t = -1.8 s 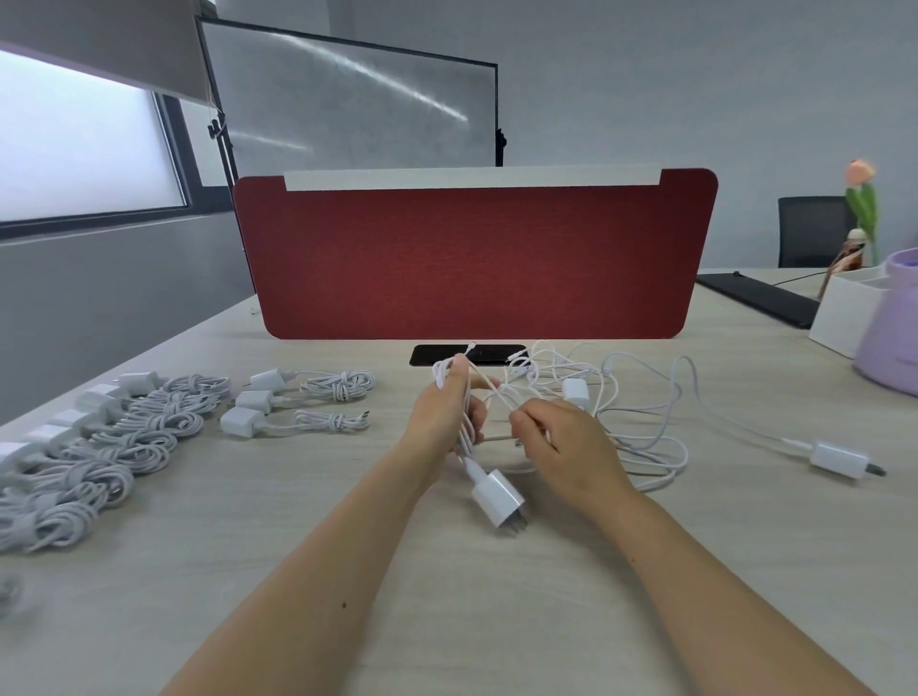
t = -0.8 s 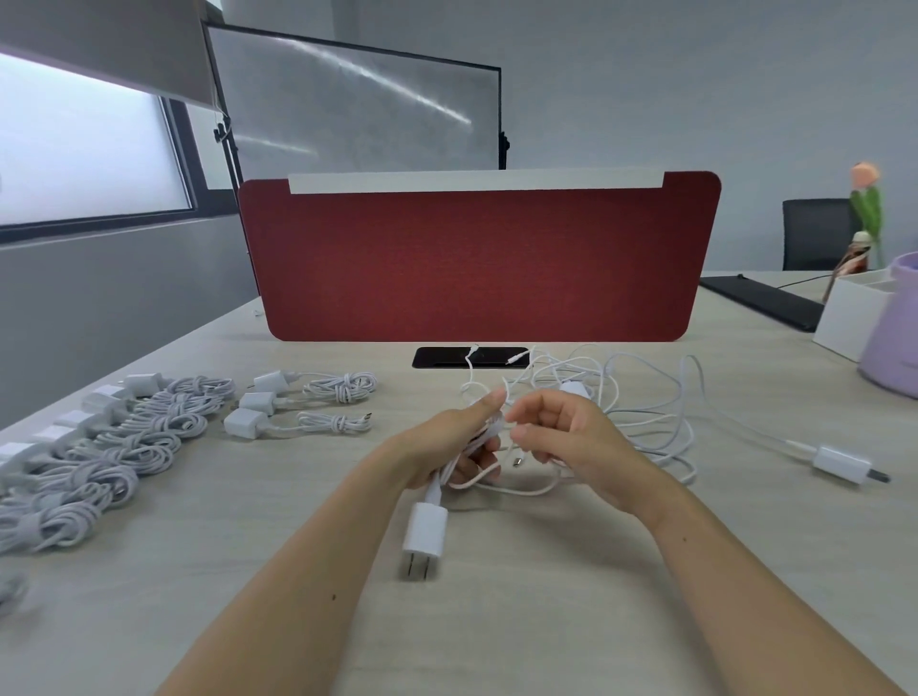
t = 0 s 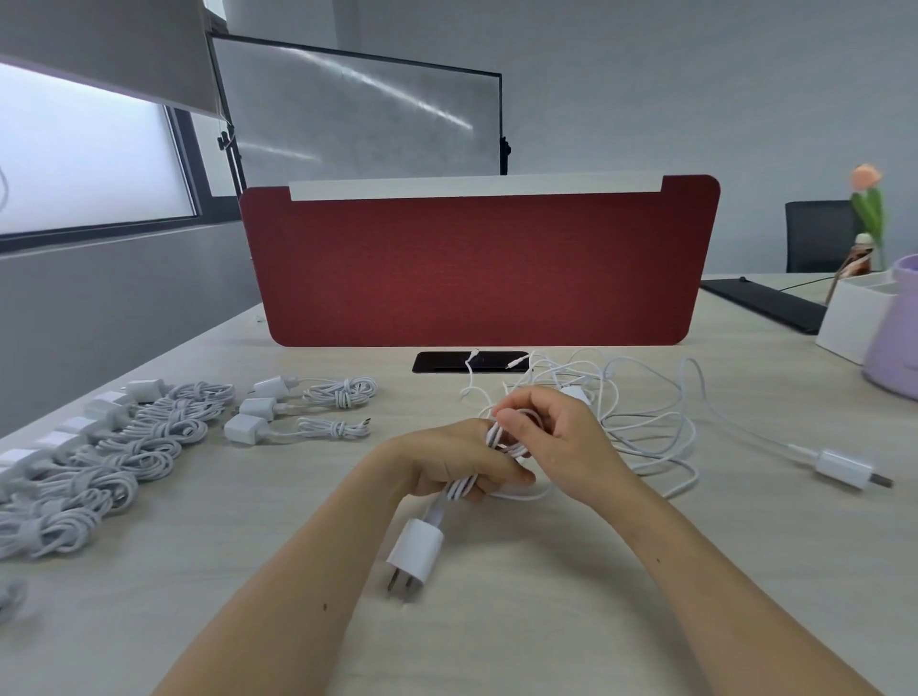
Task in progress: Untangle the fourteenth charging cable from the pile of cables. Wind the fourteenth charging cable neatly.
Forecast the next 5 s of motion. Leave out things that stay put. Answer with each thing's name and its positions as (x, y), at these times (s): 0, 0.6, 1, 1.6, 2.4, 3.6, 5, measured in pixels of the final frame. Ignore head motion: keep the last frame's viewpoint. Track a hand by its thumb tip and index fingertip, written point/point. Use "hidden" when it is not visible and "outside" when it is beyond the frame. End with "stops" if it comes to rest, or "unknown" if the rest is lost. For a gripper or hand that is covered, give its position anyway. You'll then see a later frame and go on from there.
white charging cable with plug: (476, 466) (483, 459) (503, 456) (476, 400) (496, 433) (489, 452) (446, 407)
left hand: (526, 484)/(515, 463) (529, 394)/(497, 426) (501, 412)/(489, 443) (450, 358)/(448, 394) (487, 373)/(474, 415) (476, 385)/(500, 387) (419, 352)/(440, 355)
right hand: (499, 412)/(494, 414) (516, 389)/(511, 400) (517, 403)/(509, 412) (479, 435)/(473, 458) (494, 400)/(501, 412) (479, 417)/(498, 422) (478, 489)/(478, 487)

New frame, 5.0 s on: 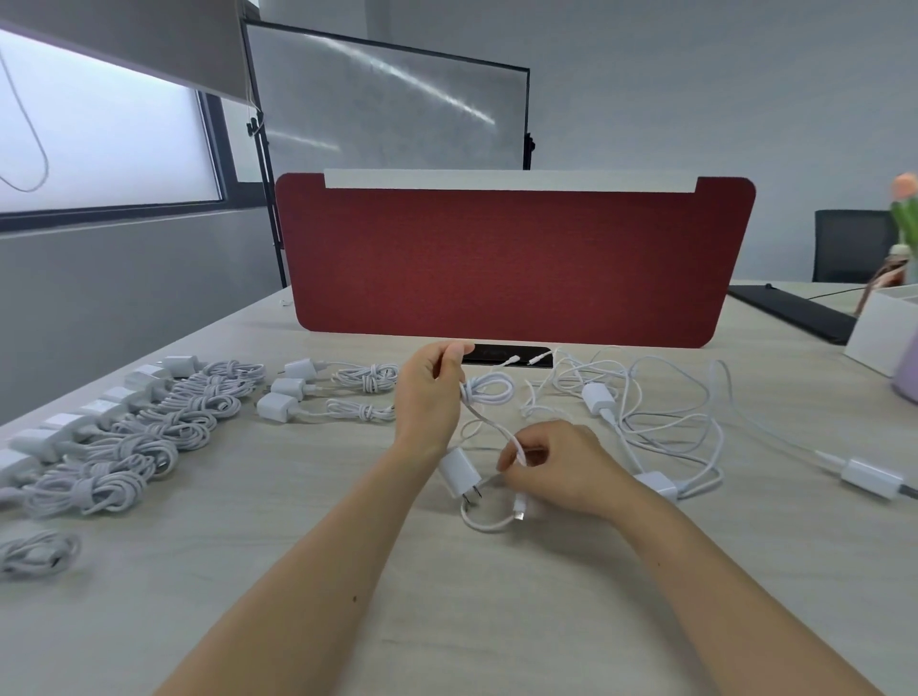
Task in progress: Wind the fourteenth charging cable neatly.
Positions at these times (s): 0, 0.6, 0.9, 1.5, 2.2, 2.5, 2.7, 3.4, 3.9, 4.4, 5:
white charging cable with plug: (476, 395) (464, 391) (463, 394) (468, 396) (475, 404) (489, 410) (488, 412) (477, 412) (501, 429) (508, 409) (509, 421)
left hand: (453, 340)/(472, 344) (438, 349)/(460, 354) (435, 352)/(458, 357) (439, 357)/(462, 361) (450, 378)/(472, 383) (467, 383)/(488, 391) (468, 384)/(489, 391) (460, 357)/(469, 358) (497, 359)/(520, 365) (478, 354)/(507, 358) (510, 384)/(526, 413)
right hand: (505, 476)/(505, 474) (524, 413)/(515, 418) (518, 442)/(511, 422) (532, 412)/(546, 354) (542, 436)/(532, 440) (566, 409)/(564, 389) (511, 438)/(516, 413) (488, 445)/(502, 462) (500, 393)/(508, 410) (511, 422)/(504, 418) (520, 401)/(520, 432)

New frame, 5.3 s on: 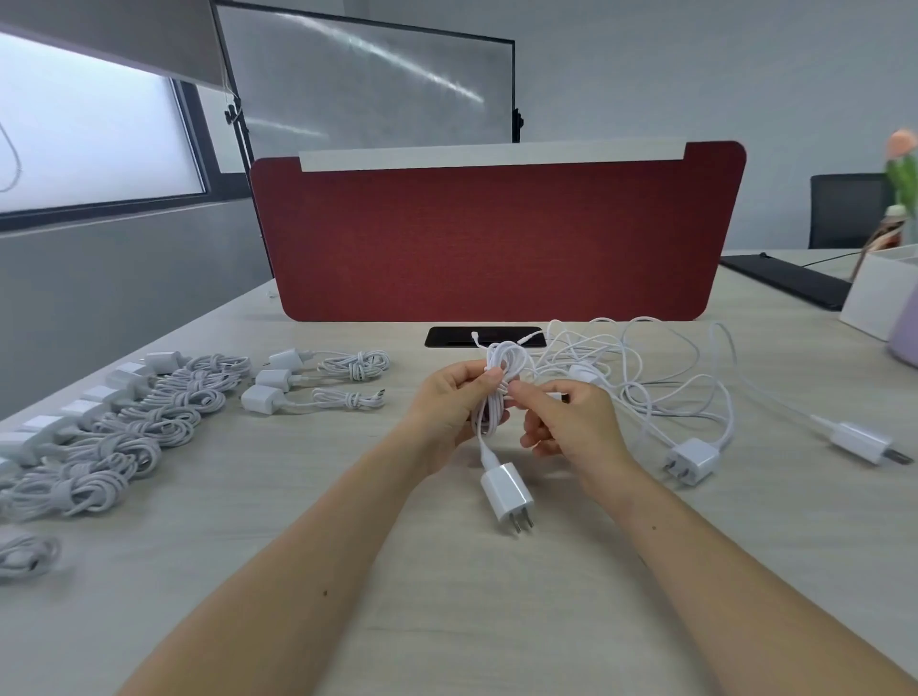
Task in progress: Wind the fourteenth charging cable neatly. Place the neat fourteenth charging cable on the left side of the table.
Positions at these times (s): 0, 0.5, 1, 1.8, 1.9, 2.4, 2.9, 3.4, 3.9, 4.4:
white charging cable with plug: (495, 395) (491, 394) (518, 396) (512, 387) (514, 386) (512, 405) (449, 439) (344, 423) (345, 398) (330, 399)
left hand: (498, 372)/(508, 375) (498, 374)/(501, 375) (517, 389)/(535, 370) (518, 372)/(532, 366) (524, 373)/(538, 372) (535, 397)/(518, 428) (441, 410)/(407, 431) (326, 400)/(335, 401) (330, 374)/(333, 378) (440, 388)/(458, 370)
right hand: (510, 380)/(513, 402) (518, 376)/(513, 366) (528, 380)/(520, 383) (534, 358)/(509, 393) (534, 358)/(510, 402) (537, 373)/(527, 405) (470, 422)/(465, 428) (372, 419)/(363, 417) (377, 398)/(365, 387) (520, 396)/(496, 394)

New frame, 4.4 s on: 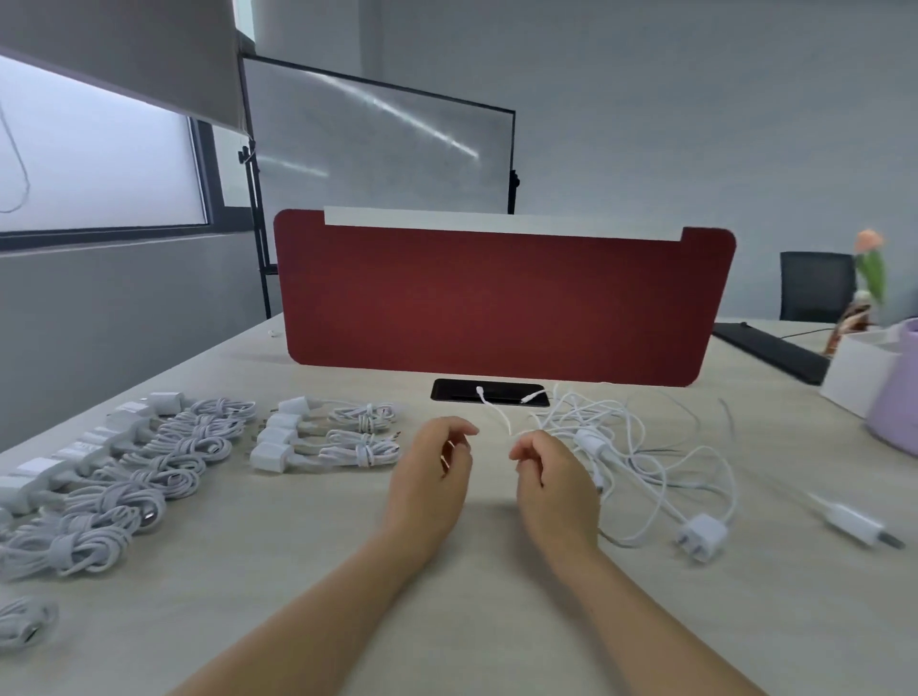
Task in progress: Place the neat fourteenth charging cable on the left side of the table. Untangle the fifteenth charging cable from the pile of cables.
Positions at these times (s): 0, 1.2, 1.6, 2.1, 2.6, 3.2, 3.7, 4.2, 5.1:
white charging cable with plug: (677, 515) (662, 508) (585, 447) (528, 450) (522, 460) (500, 460) (488, 502) (480, 482) (506, 490)
tangled pile of white charging cables: (620, 449) (620, 449) (615, 444) (625, 446) (625, 446) (648, 437) (674, 484) stops
left hand: (456, 451)/(477, 435) (690, 524)/(661, 511) (546, 435)/(565, 457) (519, 447)/(541, 462) (532, 437)/(537, 462) (497, 451)/(505, 448) (496, 429)/(524, 443) (421, 412)/(446, 416) (498, 434)/(516, 473)
right hand: (534, 463)/(512, 460) (711, 523)/(687, 490) (660, 455)/(654, 471) (552, 422)/(543, 418) (565, 462)/(540, 447) (566, 452)/(563, 418) (535, 466)/(518, 451) (562, 484)/(560, 501) (547, 449)/(549, 462)

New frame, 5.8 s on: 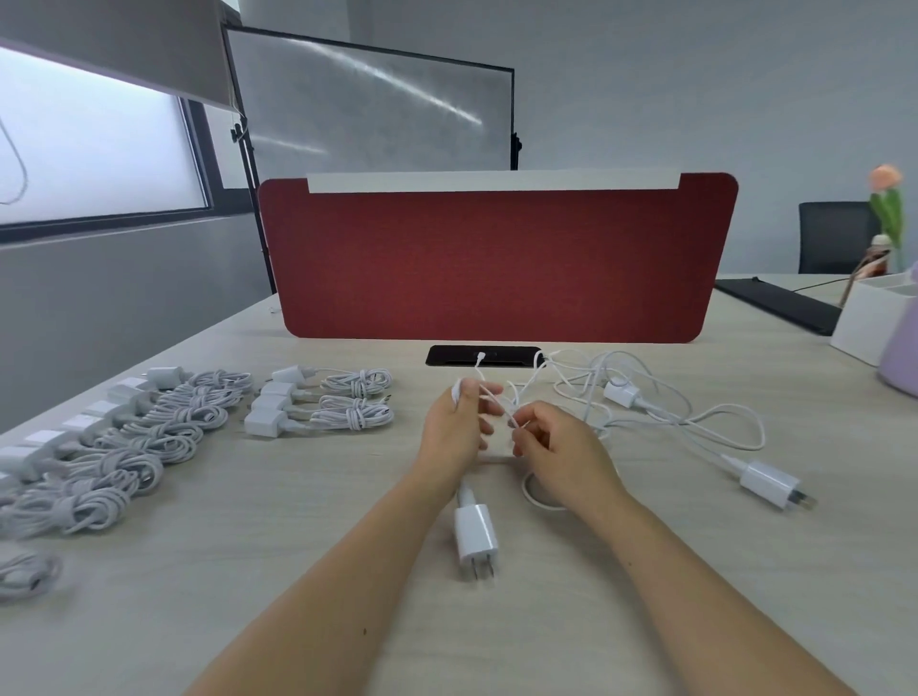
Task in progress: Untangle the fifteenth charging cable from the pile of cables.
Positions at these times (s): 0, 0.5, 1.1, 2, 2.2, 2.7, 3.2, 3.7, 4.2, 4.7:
white charging cable with plug: (476, 438) (444, 446) (482, 462) (446, 437) (459, 464) (439, 445) (461, 456) (468, 441) (423, 439) (473, 468)
tangled pile of white charging cables: (622, 397) (622, 397) (622, 397) (622, 397) (622, 397) (614, 419) (644, 422) (641, 433) stops
left hand: (465, 377)/(498, 396) (397, 378)/(410, 394) (534, 395)/(513, 448) (423, 364)/(444, 384) (497, 396)/(495, 441) (457, 370)/(485, 382) (479, 389)/(498, 407) (474, 371)/(504, 386) (397, 375)/(419, 388) (501, 386)/(514, 450)
right hand: (515, 428)/(509, 429) (513, 441)/(523, 452) (529, 400)/(523, 399) (501, 432)/(520, 445) (506, 412)/(531, 424) (487, 457)/(498, 422) (565, 434)/(570, 420) (511, 424)/(504, 422) (486, 449)/(511, 469) (517, 403)/(513, 403)

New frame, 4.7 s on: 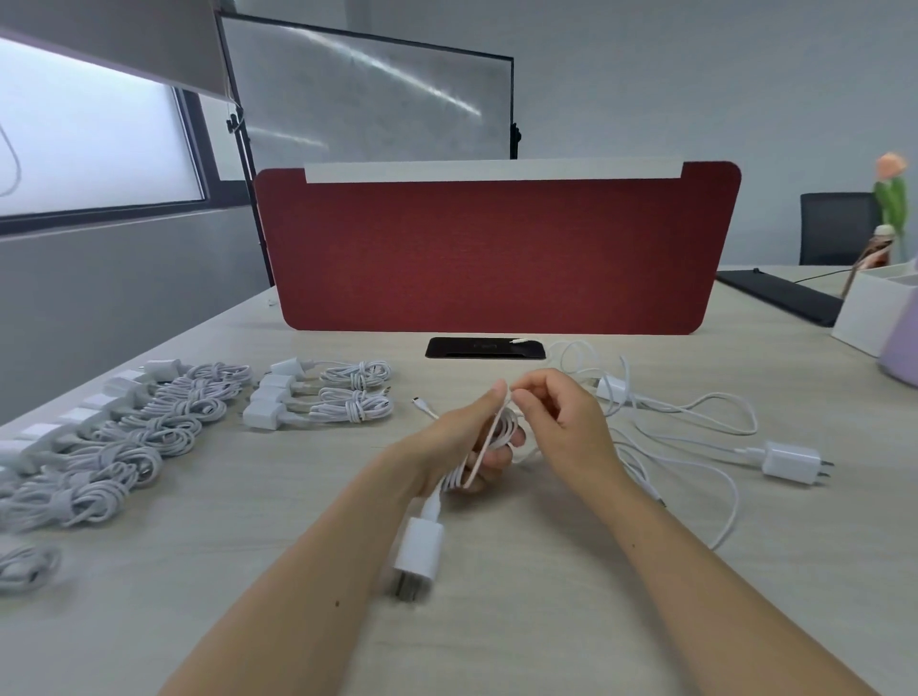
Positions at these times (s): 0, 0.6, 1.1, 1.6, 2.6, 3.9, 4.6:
white charging cable with plug: (473, 459) (460, 423) (437, 425) (485, 455) (457, 433) (432, 448) (446, 452)
tangled pile of white charging cables: (643, 423) (643, 423) (643, 423) (643, 423) (652, 427) (665, 434) (680, 429)
left hand: (502, 377)/(515, 442) (453, 347)/(485, 358) (414, 359)/(433, 376) (527, 387)/(523, 442) (446, 355)/(467, 381) (453, 410)/(441, 427) (467, 388)/(475, 414)
right hand: (518, 394)/(514, 395) (500, 421)/(505, 437) (514, 433)/(527, 442) (530, 403)/(521, 405) (554, 419)/(546, 415) (575, 432)/(551, 405) (576, 412)/(559, 401)

